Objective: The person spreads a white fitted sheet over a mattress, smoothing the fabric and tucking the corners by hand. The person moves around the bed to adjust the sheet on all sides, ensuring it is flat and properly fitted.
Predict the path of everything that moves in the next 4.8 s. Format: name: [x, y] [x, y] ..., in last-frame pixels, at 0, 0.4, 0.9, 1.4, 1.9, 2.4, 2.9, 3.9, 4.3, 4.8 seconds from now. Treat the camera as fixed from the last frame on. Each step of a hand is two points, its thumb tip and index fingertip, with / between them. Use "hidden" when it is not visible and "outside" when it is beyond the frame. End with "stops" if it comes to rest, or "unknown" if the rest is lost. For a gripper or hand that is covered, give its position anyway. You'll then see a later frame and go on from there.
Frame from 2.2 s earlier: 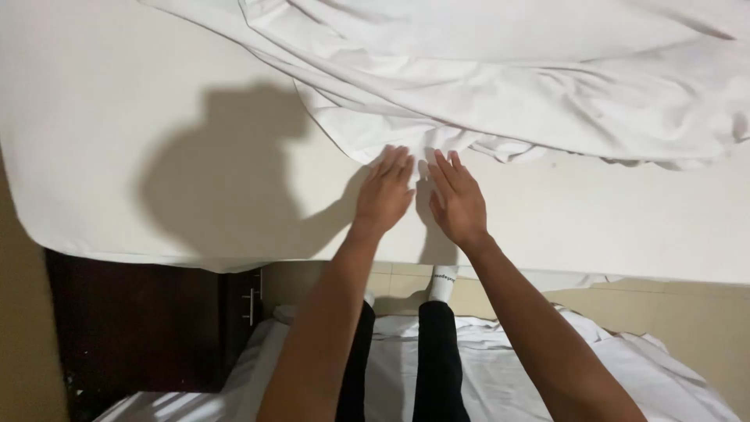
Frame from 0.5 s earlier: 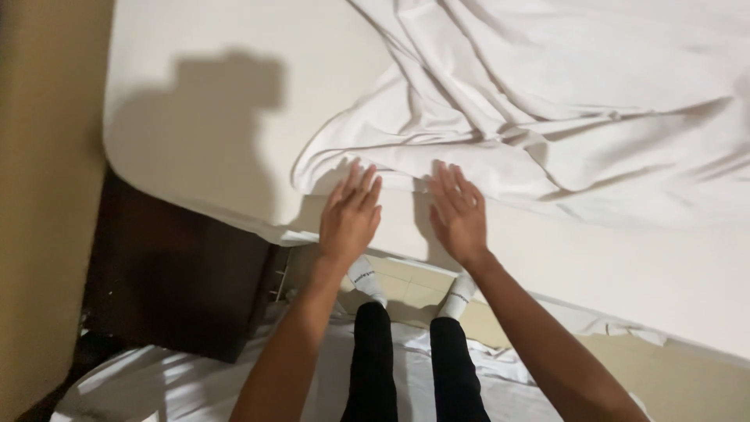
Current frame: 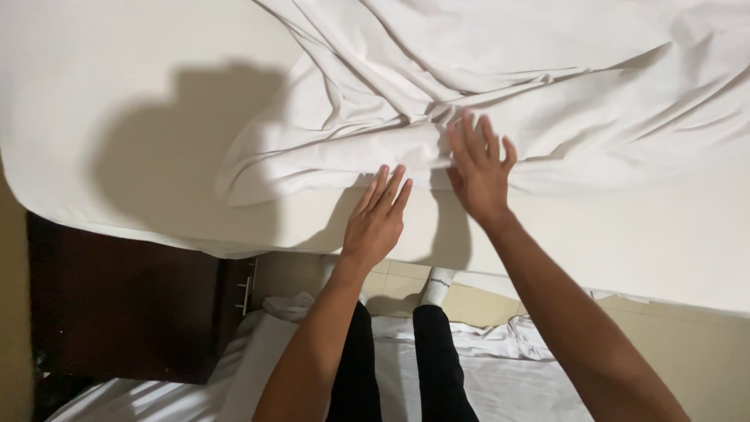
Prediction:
white bed sheet: [527, 64] [516, 61] [506, 71] [516, 72] [515, 69] [522, 59] [514, 69] [670, 24] [722, 10] outside
left hand: [395, 208]/[408, 180] [415, 153]/[404, 112] [413, 144]/[400, 113] [414, 181]/[410, 131] [408, 153]/[410, 150] [421, 79]/[414, 71] [446, 152]/[439, 123] [354, 237]/[360, 214] [213, 290]/[219, 260] [313, 273]/[250, 228]
right hand: [455, 170]/[452, 127] [466, 99]/[477, 61] [428, 179]/[447, 119] [436, 166]/[450, 118] [467, 177]/[462, 150] [477, 143]/[470, 114] [460, 143]/[463, 112] [454, 221]/[453, 166] [400, 223]/[375, 197] [283, 258]/[257, 216]

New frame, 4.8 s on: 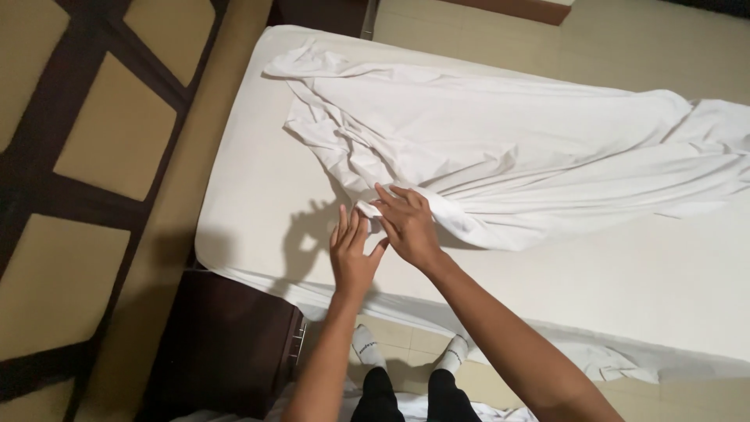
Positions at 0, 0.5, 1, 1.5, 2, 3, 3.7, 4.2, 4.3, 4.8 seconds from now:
white bed sheet: [504, 152] [490, 149] [481, 145] [480, 152] [489, 149] [485, 158] [472, 148] [456, 142] [458, 137] [464, 135]
left hand: [384, 238]/[366, 215] [348, 222]/[353, 207] [316, 220]/[321, 207] [367, 210]/[368, 193] [388, 207]/[382, 194] [360, 224]/[361, 212] [356, 206]/[346, 188] [297, 201]/[292, 183] [300, 193]/[295, 174] [320, 182]/[317, 168]
right hand: [380, 219]/[375, 204] [404, 230]/[405, 197] [457, 188]/[455, 174] [392, 213]/[375, 187] [413, 211]/[394, 186] [379, 225]/[364, 197] [359, 212]/[342, 183] [364, 186]/[363, 164] [356, 200]/[363, 174] [386, 175]/[379, 143]

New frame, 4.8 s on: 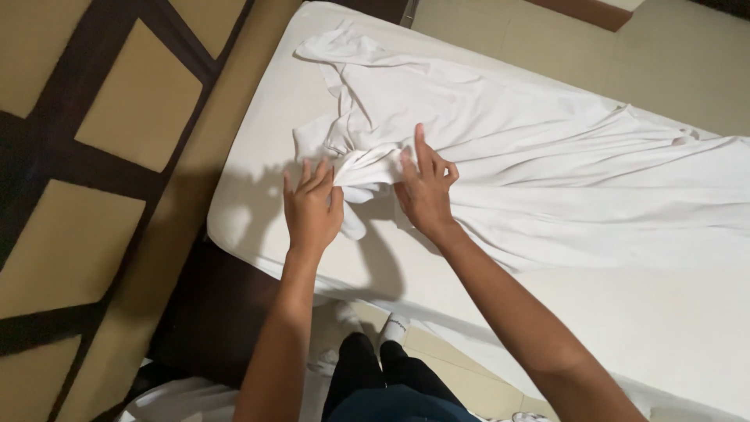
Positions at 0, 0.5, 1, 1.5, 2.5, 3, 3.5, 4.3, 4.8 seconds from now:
white bed sheet: [492, 158] [445, 125] [434, 127] [448, 152] [448, 134] [448, 129] [450, 135] [459, 150] [457, 144]
left hand: [335, 187]/[334, 171] [322, 172]/[322, 166] [347, 186]/[348, 173] [376, 201]/[382, 191] [302, 164]/[302, 160] [372, 185]/[366, 163] [360, 167]/[363, 163] [370, 165]/[373, 155] [417, 166]/[422, 154]
right hand: [404, 186]/[401, 154] [352, 190]/[349, 160] [381, 180]/[382, 158] [401, 213]/[409, 194] [455, 170]/[457, 168] [372, 169]/[370, 163] [396, 200]/[406, 174] [439, 202]/[441, 195] [452, 191]/[458, 177]

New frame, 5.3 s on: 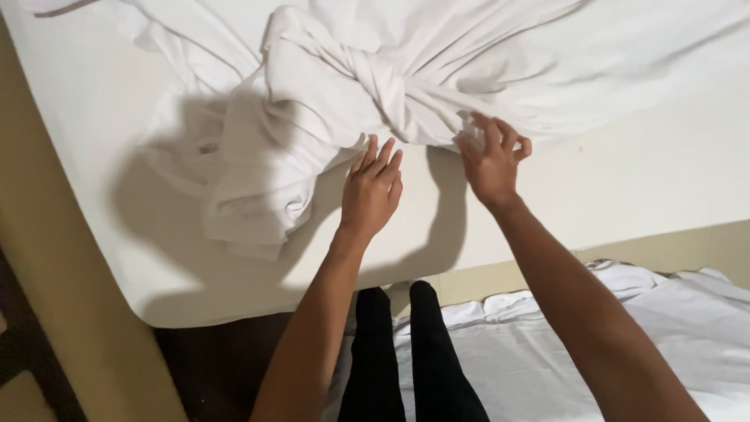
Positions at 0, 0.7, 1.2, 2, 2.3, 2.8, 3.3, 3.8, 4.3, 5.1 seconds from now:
white bed sheet: [398, 64] [435, 63] [431, 34] [416, 44] [421, 49] [473, 51] [570, 52] [631, 63] outside outside
left hand: [398, 174]/[401, 154] [454, 181]/[460, 171] [455, 75]/[457, 57] [466, 150]/[469, 127] [488, 165]/[488, 142] [542, 221]/[545, 213] [615, 265]/[631, 227] [693, 287]/[715, 275] outside outside
right hand: [463, 150]/[459, 145] [499, 209]/[511, 186] [493, 132]/[524, 85] [529, 94]/[531, 76] [518, 142]/[533, 104] [558, 207]/[550, 184] [637, 268]/[658, 240] [720, 309]/outside outside outside

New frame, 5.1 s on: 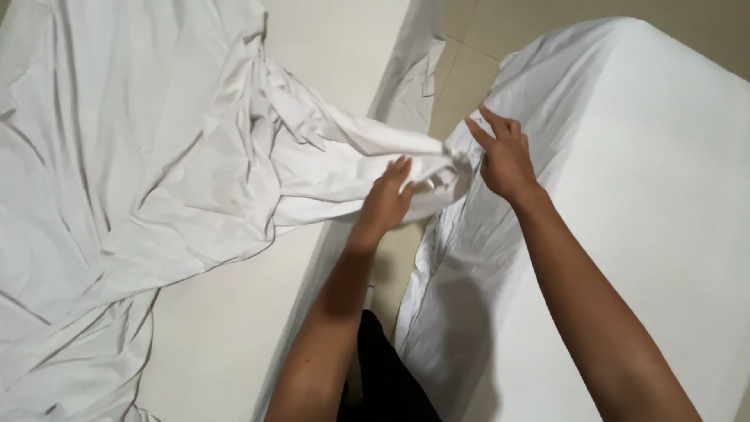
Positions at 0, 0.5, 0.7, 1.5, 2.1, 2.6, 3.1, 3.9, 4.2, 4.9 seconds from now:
white bed sheet: [176, 176] [134, 224] [123, 235] [121, 247] [46, 270] [52, 275] [15, 316] outside outside [3, 322]
left hand: [411, 186]/[413, 161] [277, 231]/[255, 218] [259, 254]/[232, 243] [238, 252]/[240, 252] [206, 273]/[144, 280] [141, 320]/[130, 311] [137, 370]/[115, 372] [138, 378]/[131, 377] [126, 394]/[118, 392] [132, 390]/[99, 375]
right hand: [496, 156]/[466, 123] [357, 186]/[337, 161] [308, 215]/[281, 193] [257, 238]/[236, 229] [209, 248]/[172, 248] [204, 243]/[173, 237] [146, 343]/[124, 348] [157, 394]/[80, 399] [125, 374]/[118, 373] [98, 366]/[79, 365]

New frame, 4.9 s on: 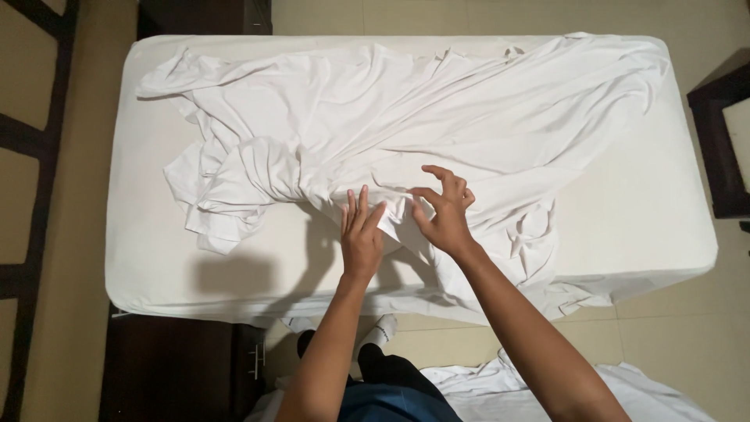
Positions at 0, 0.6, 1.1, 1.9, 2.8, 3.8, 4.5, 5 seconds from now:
white bed sheet: [398, 141] [402, 139] [396, 143] [382, 139] [369, 139] [364, 141] [332, 156] [358, 142]
left hand: [373, 225]/[384, 204] [358, 207]/[356, 186] [292, 203]/[286, 170] [319, 198]/[326, 171] [310, 193]/[322, 180] [259, 196]/[273, 181] [296, 223]/[293, 196] [251, 197]/[245, 168]
right hand: [413, 208]/[409, 198] [402, 226]/[400, 225] [423, 206]/[421, 204] [344, 211]/[338, 203] [326, 210]/[328, 174] [371, 203]/[366, 197] [311, 215]/[300, 207] [371, 203]/[362, 195]

